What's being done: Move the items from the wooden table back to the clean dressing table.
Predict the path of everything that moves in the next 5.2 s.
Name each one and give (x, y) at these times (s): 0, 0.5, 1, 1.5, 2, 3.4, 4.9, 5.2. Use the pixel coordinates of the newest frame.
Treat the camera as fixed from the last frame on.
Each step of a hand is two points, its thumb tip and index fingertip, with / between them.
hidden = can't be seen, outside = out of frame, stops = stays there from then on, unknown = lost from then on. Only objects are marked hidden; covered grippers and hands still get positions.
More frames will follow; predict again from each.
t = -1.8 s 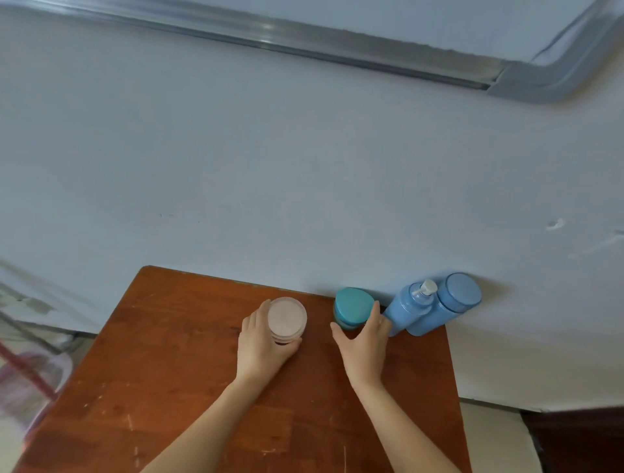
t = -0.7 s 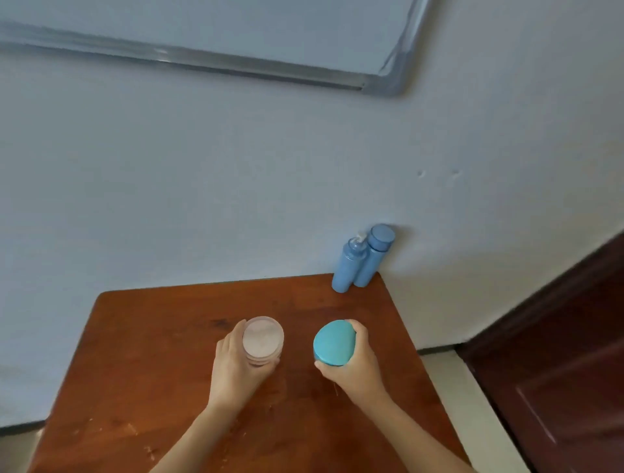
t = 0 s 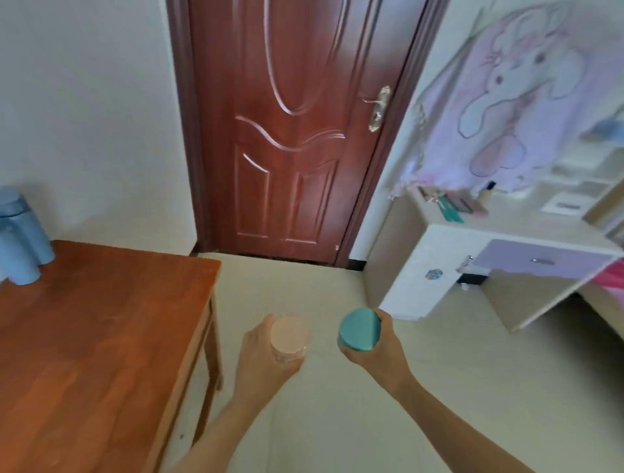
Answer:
pink round powder jar: (289, 337) (533, 466) (581, 404) (592, 333) (607, 290) (512, 206) (494, 205) (494, 205)
teal round jar: (359, 330) outside outside outside outside (534, 209) (494, 195) (496, 195)
left hand: (305, 355)/(284, 321) outside/(519, 439) (601, 428)/(568, 391) (608, 349)/(584, 328) (619, 301)/(601, 286) (518, 211)/(503, 201) (498, 204)/(483, 194) (494, 207)/(480, 200)
right hand: (335, 349)/(365, 310) outside outside outside outside (531, 213)/(531, 203) (494, 200)/(493, 189) (506, 207)/(505, 196)

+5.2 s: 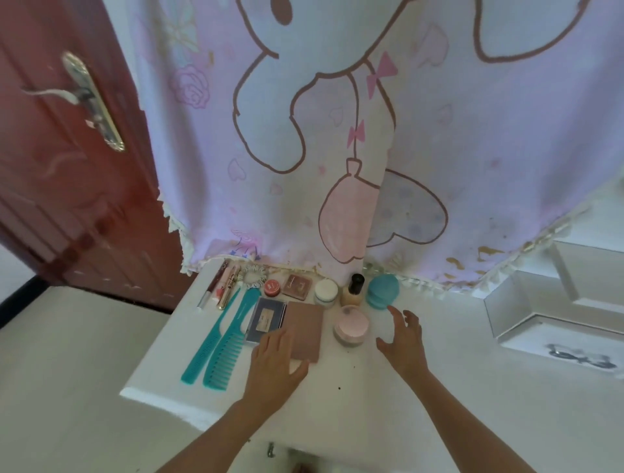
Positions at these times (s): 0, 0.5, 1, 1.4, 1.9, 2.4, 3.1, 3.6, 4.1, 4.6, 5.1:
left hand: (307, 354)/(291, 323) outside/(231, 417) outside unknown
right hand: (376, 337)/(390, 305) outside/(399, 444) outside outside unknown

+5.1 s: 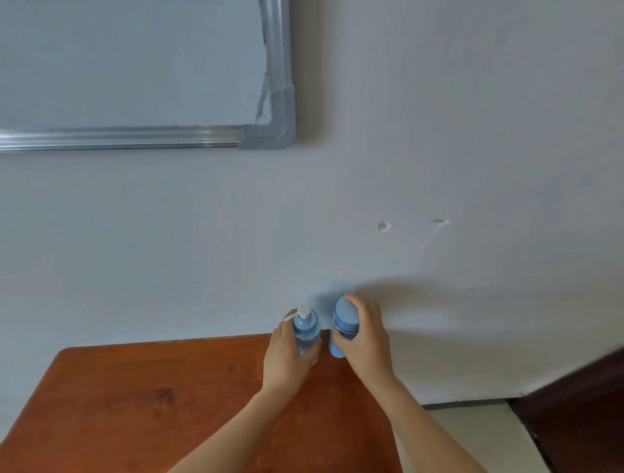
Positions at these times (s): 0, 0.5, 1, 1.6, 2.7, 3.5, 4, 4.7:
blue pump bottle: (306, 330) (241, 404) outside hidden hidden hidden hidden hidden
blue bottle with flat cap: (344, 324) (328, 435) hidden hidden hidden hidden hidden hidden
left hand: (318, 337)/(306, 315) (244, 428)/(238, 379) outside unknown
right hand: (332, 331)/(343, 297) (297, 442)/(337, 395) unknown

